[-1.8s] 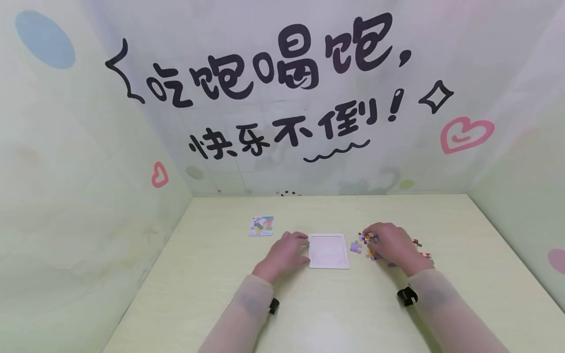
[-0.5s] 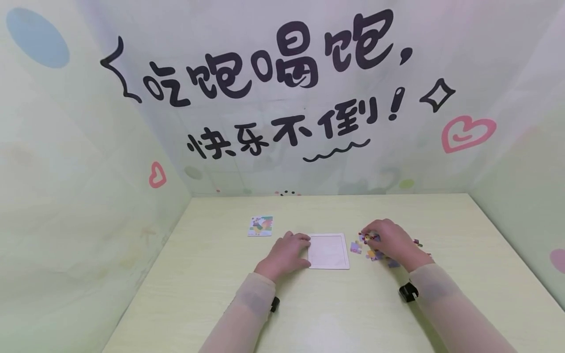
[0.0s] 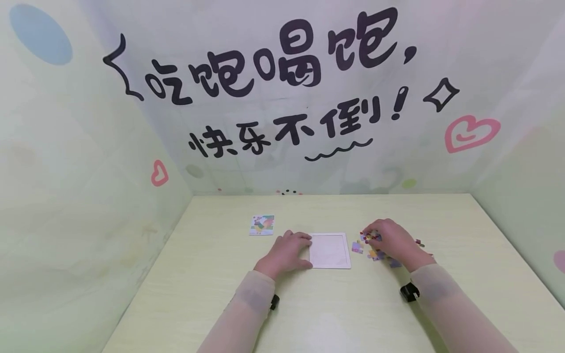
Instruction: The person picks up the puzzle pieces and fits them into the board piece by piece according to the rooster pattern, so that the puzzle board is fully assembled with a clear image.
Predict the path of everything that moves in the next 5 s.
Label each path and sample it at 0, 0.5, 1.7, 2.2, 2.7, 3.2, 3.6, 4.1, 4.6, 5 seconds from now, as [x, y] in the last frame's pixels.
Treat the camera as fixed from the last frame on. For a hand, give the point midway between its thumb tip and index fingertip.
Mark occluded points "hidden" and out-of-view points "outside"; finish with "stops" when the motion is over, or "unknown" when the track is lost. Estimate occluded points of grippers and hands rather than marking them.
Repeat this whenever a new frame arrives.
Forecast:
purple and yellow puzzle piece: [368, 236] [368, 238] [363, 236] [357, 236] [353, 236] [346, 238] [341, 239] [334, 240] [325, 243] [321, 243]
right hand: [368, 240] [369, 241] [366, 240] [361, 239] [355, 240] [349, 240] [345, 242] [337, 243] [329, 245] [325, 246]

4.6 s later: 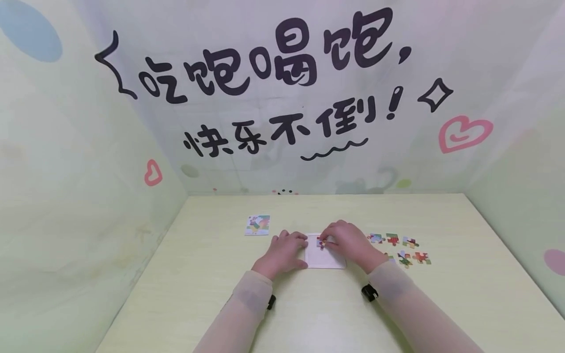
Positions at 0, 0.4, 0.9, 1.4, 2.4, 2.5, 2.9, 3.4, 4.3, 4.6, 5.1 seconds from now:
right hand: [325, 244] [321, 245] [319, 246] [317, 244] [316, 241] [317, 241] [323, 241] [332, 243] [342, 238] [345, 237] [353, 237]

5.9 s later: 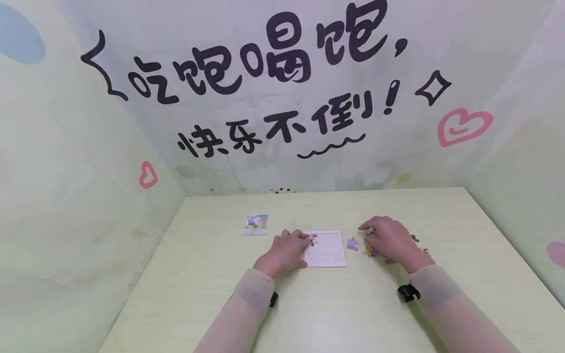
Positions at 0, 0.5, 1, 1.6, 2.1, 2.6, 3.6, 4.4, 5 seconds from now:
blue and green puzzle piece: [372, 232] [372, 232] [372, 232] [376, 234] [377, 235] [376, 234] [371, 234] [361, 233] [354, 232]
right hand: [365, 236] [373, 236] [377, 237] [378, 237] [379, 238] [378, 238] [373, 236] [363, 236] [356, 236]

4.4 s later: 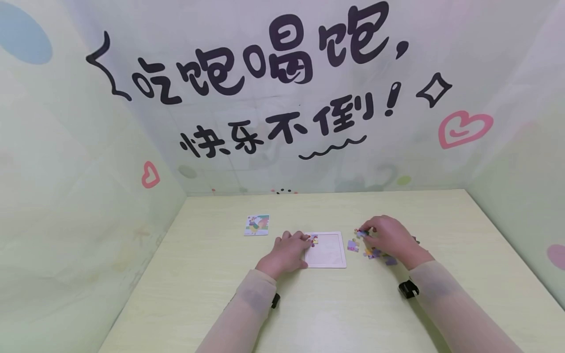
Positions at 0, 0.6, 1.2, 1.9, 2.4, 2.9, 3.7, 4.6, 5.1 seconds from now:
blue and green puzzle piece: [362, 233] [355, 233] [348, 234] [339, 235] [335, 236] [330, 236] [326, 239] stops
right hand: [364, 237] [357, 236] [350, 237] [340, 238] [337, 239] [332, 240] [326, 242] stops

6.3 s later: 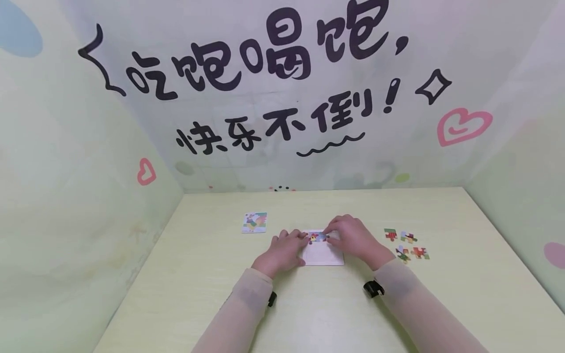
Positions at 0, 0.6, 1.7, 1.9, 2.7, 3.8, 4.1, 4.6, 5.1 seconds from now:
right hand: [328, 240] [335, 237] [355, 235] [359, 234] [371, 233] [389, 232] [392, 232] [399, 235] [398, 236]

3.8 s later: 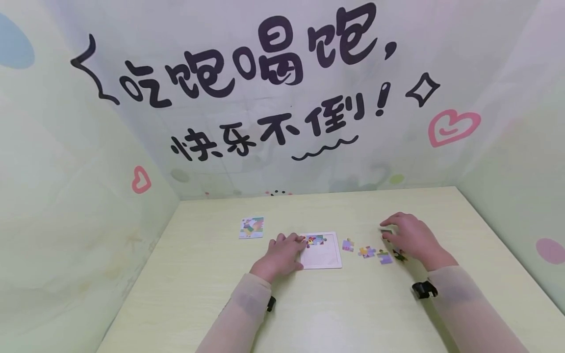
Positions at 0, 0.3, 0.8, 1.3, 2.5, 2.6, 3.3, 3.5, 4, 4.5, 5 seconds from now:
red and green puzzle piece: [387, 234] [387, 234] [387, 234] [388, 235] [388, 236] [387, 236] [387, 234] [386, 234] [379, 234] [374, 234] [368, 235]
right hand: [384, 233] [387, 233] [394, 235] [393, 237] [391, 238] [391, 238] [390, 238] [390, 238] [383, 239] [378, 238] [373, 239]

